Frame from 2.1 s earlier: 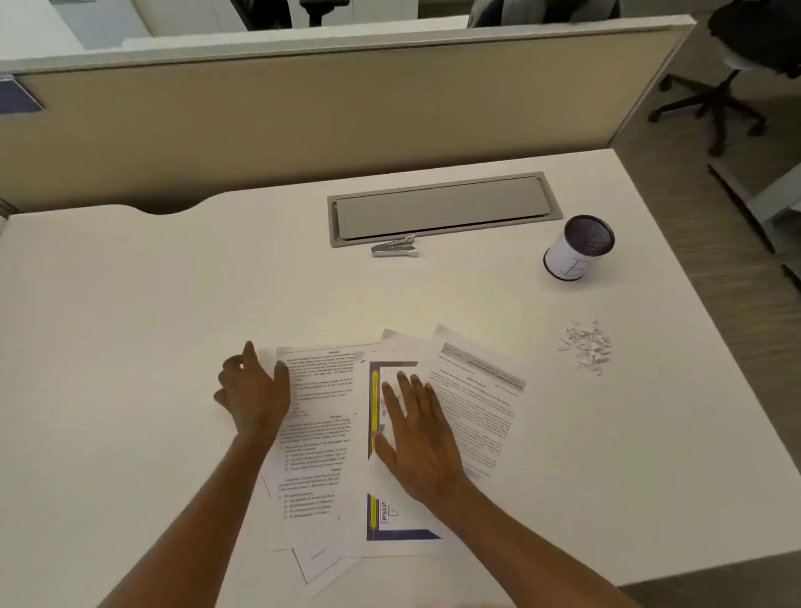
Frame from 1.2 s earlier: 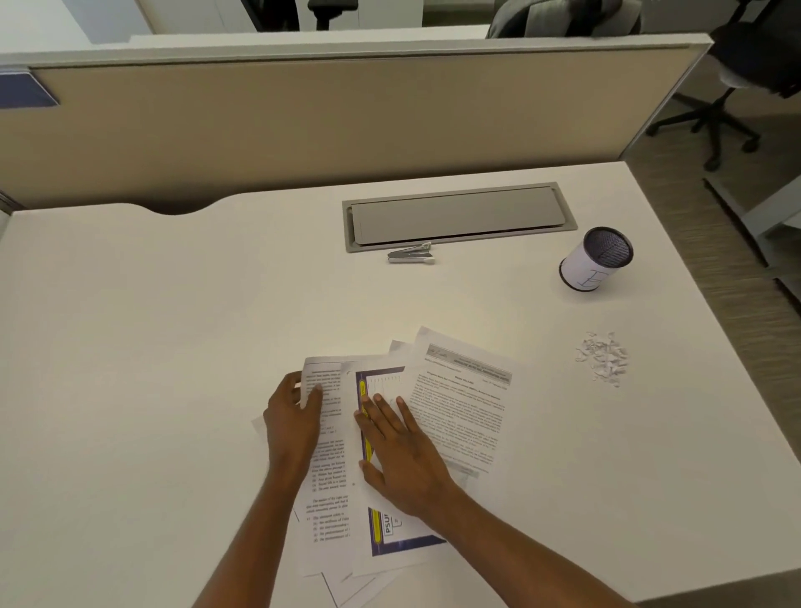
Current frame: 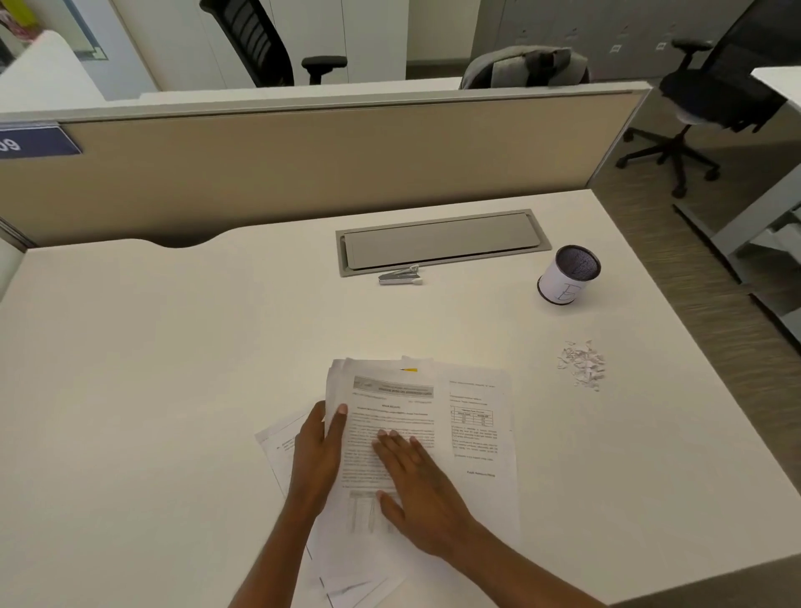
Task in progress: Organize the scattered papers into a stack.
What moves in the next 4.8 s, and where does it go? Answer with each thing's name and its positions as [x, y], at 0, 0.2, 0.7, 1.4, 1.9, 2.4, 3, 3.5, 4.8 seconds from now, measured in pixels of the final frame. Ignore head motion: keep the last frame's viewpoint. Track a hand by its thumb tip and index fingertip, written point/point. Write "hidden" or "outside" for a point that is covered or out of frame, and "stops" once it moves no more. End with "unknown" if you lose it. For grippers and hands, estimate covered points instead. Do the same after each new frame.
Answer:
stack of printed papers: [386, 464] [379, 466] [369, 454] [383, 443] [354, 457] [393, 452] [417, 443] [484, 467] [460, 455]
printed sheet with a small table: [476, 445] [476, 445] [469, 429] [559, 379] [449, 440] [398, 440] [427, 458] [494, 484] [481, 481]
two-column printed sheet: [280, 454] [280, 454] [280, 454] [280, 454] [280, 454] [280, 454] [280, 454] [353, 490] [410, 513]
left hand: [340, 407]/[349, 407] [341, 413]/[346, 409] [309, 412]/[317, 395] [333, 393]/[341, 388] [331, 396]/[350, 393] [349, 399]/[353, 391] [355, 404]/[361, 390] [271, 451]/[246, 437] [403, 382]/[411, 376]
right hand: [379, 488]/[377, 438] [392, 469]/[389, 421] [498, 414]/[498, 406] [609, 369]/[606, 362] [490, 410]/[490, 407] [445, 424]/[442, 424] [450, 427]/[442, 411] [516, 457]/[509, 445] [470, 432]/[463, 421]

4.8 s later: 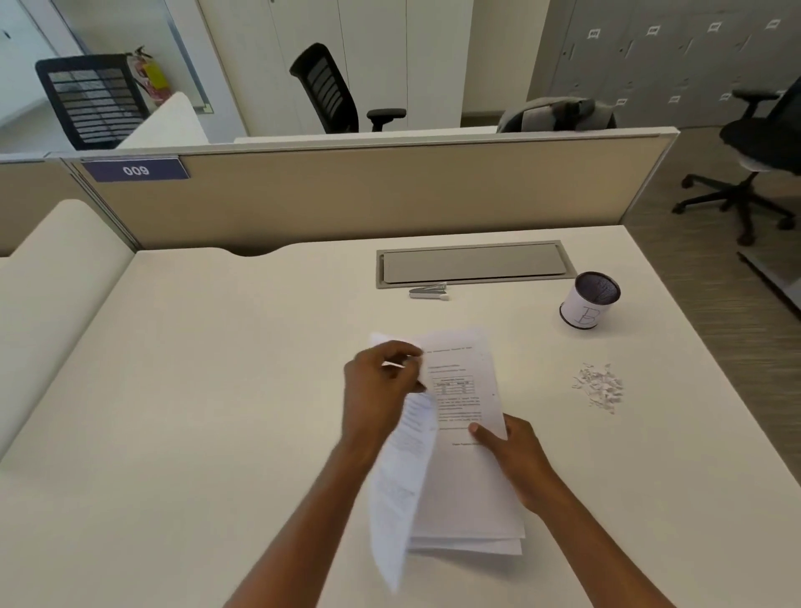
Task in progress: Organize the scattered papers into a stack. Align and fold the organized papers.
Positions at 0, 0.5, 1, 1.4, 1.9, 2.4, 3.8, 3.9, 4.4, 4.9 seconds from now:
stack of printed papers: [461, 445] [432, 444] [451, 433] [439, 451] [434, 469] [434, 469] [449, 355] [449, 358] [459, 363] [400, 323]
printed sheet with a small table: [461, 439] [455, 397] [450, 359] [440, 384] [458, 383] hidden hidden hidden hidden hidden
two-column printed sheet: [403, 470] [429, 449] [427, 466] [407, 496] [415, 479] [434, 468] [450, 353] [449, 358] [459, 365] [400, 321]
left hand: [409, 363]/[417, 358] [480, 348]/[473, 337] [374, 360]/[328, 347] [352, 428]/[351, 443] [368, 408]/[368, 407] [371, 404]/[373, 400] [407, 349]/[418, 332] [410, 353]/[419, 331] [430, 374]/[429, 347] [402, 348]/[386, 323]
right hand: [471, 424]/[467, 416] [472, 421]/[466, 439] [472, 432]/[462, 425] [463, 451]/[457, 444] [458, 452]/[456, 448] [470, 445]/[464, 442] [495, 370]/[488, 353] [493, 374]/[485, 357] [471, 386]/[480, 364] [471, 374]/[465, 353]

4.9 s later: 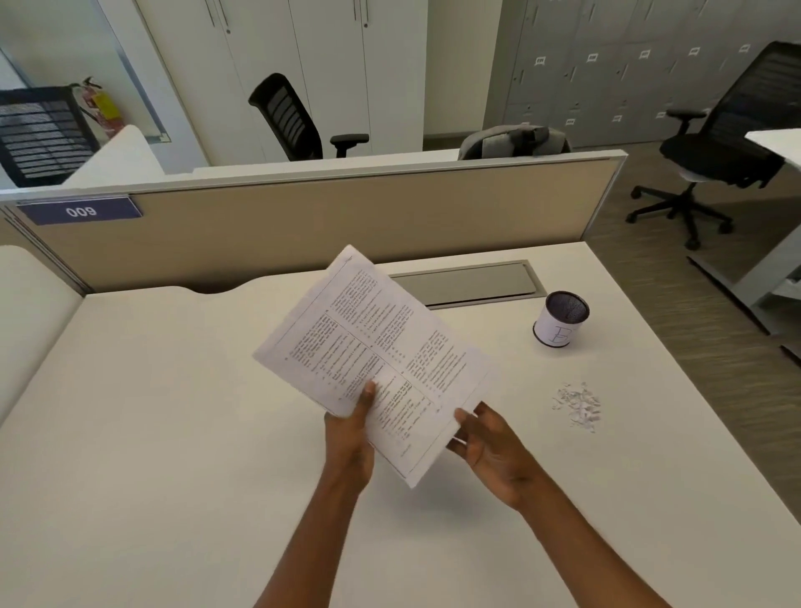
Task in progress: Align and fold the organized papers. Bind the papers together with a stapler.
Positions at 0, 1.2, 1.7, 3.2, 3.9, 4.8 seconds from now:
stack of printed papers: [376, 361] [429, 424] [428, 432] [450, 442] [447, 479] [433, 432]
two-column printed sheet: [376, 361] [429, 424] [428, 432] [450, 442] [447, 479] [433, 432]
left hand: [379, 388]/[361, 362] [376, 440]/[372, 420] [376, 448]/[374, 426] [371, 404]/[380, 404] [395, 410]/[402, 415] [381, 383]/[387, 386]
right hand: [452, 411]/[444, 387] [479, 444]/[480, 428] [473, 450]/[477, 425] [527, 449]/[557, 429] [400, 389]/[399, 392] [415, 321]/[412, 314]

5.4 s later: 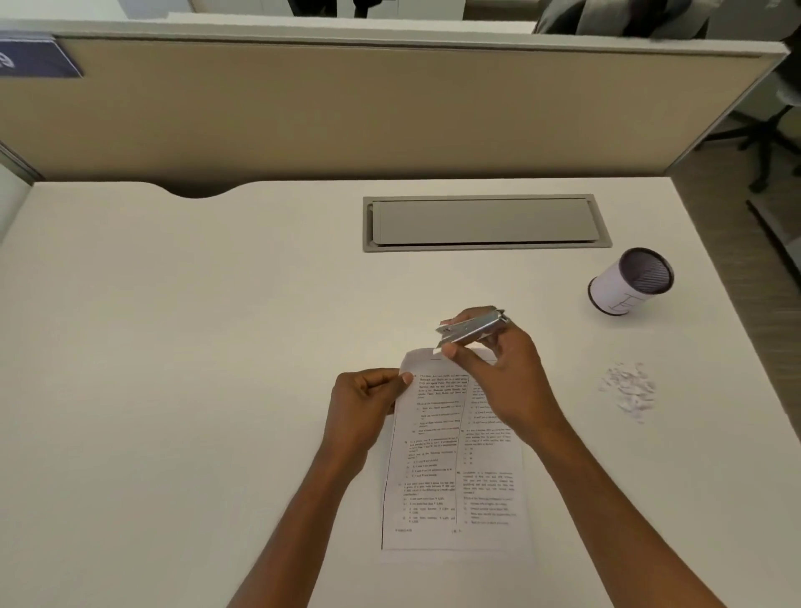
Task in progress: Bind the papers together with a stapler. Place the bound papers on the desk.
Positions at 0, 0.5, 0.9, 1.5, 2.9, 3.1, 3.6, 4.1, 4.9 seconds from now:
stack of printed papers: [457, 454] [475, 534] [483, 558] [490, 580] [462, 562] [469, 543] [459, 485] [448, 442] [426, 422]
two-column printed sheet: [457, 454] [475, 534] [483, 558] [490, 580] [462, 562] [469, 543] [459, 485] [448, 442] [426, 422]
small silver stapler: [472, 330] [486, 427] [512, 453] [518, 472] [497, 426] [514, 384] [485, 317] [462, 259] [460, 267]
left hand: [405, 374]/[415, 377] [439, 445]/[448, 442] [440, 467]/[454, 467] [459, 483]/[471, 480] [435, 465]/[447, 463] [426, 449]/[440, 452] [406, 396]/[413, 396] [395, 367]/[400, 365] [360, 355]/[371, 349]
right hand: [444, 345]/[450, 327] [460, 445]/[464, 416] [483, 477]/[485, 444] [492, 496]/[494, 464] [475, 447]/[470, 426] [495, 402]/[499, 380] [481, 328]/[486, 310] [470, 268]/[464, 259] [494, 270]/[467, 282]

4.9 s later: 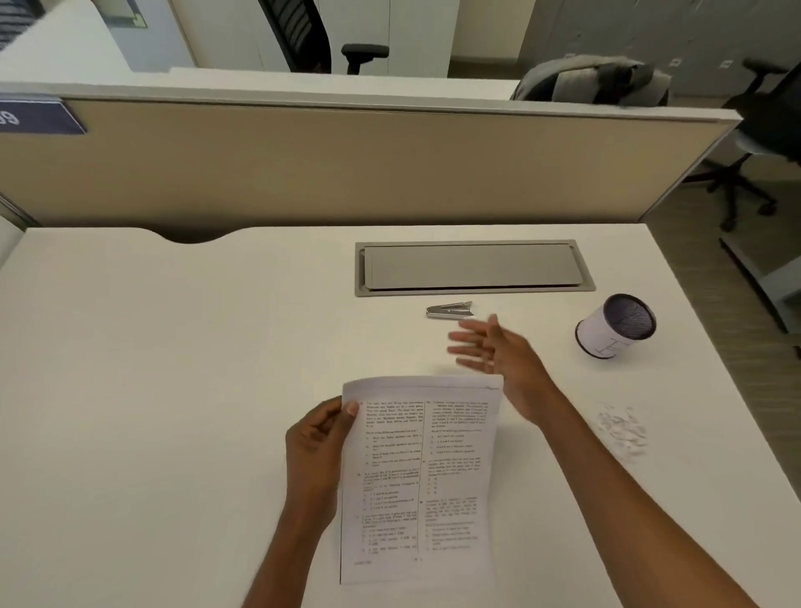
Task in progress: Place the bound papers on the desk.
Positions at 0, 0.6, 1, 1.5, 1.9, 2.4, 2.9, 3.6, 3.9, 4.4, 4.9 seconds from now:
stack of printed papers: [419, 476] [411, 461] [409, 479] [378, 475] [338, 493] [300, 422] [285, 344] [283, 306] stops
two-column printed sheet: [419, 476] [411, 461] [409, 479] [378, 475] [338, 493] [300, 422] [285, 344] [283, 306] stops
left hand: [352, 407]/[363, 400] [346, 455]/[356, 444] [356, 489]/[364, 482] [330, 494]/[329, 480] [276, 503]/[279, 496] [228, 432]/[225, 415] [223, 354]/[221, 333] [222, 325]/[232, 312] [228, 330]/[215, 312] [336, 385]/[320, 359] [539, 455]/[519, 419]
right hand: [484, 319]/[458, 330] [454, 466]/[443, 445] [436, 500]/[443, 469] [421, 504]/[422, 478] [411, 508]/[400, 503] [368, 437]/[365, 424] [349, 361]/[343, 344] [344, 323]/[340, 310] [351, 331]/[351, 317] [408, 396]/[413, 366] [587, 473]/[595, 439]

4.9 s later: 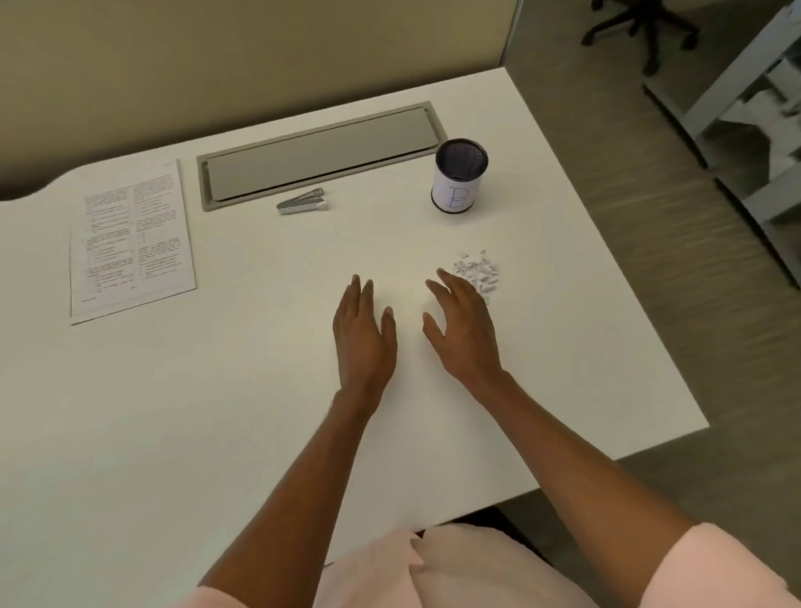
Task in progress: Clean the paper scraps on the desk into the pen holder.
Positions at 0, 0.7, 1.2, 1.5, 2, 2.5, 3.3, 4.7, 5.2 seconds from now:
pile of white paper scraps: [477, 272] [462, 275] [466, 271] [462, 272] [462, 272] [462, 272] [461, 281] [469, 280] [457, 286]
left hand: [382, 309]/[364, 283] [412, 307]/[390, 284] stops
right hand: [429, 313]/[435, 283] [478, 287]/[468, 278] [483, 261]/[479, 255] [476, 159]/[474, 155] [465, 151]/[455, 145] [480, 256]/[486, 239] [470, 284]/[464, 283] [489, 245]/[494, 223] [443, 294]/[478, 258]

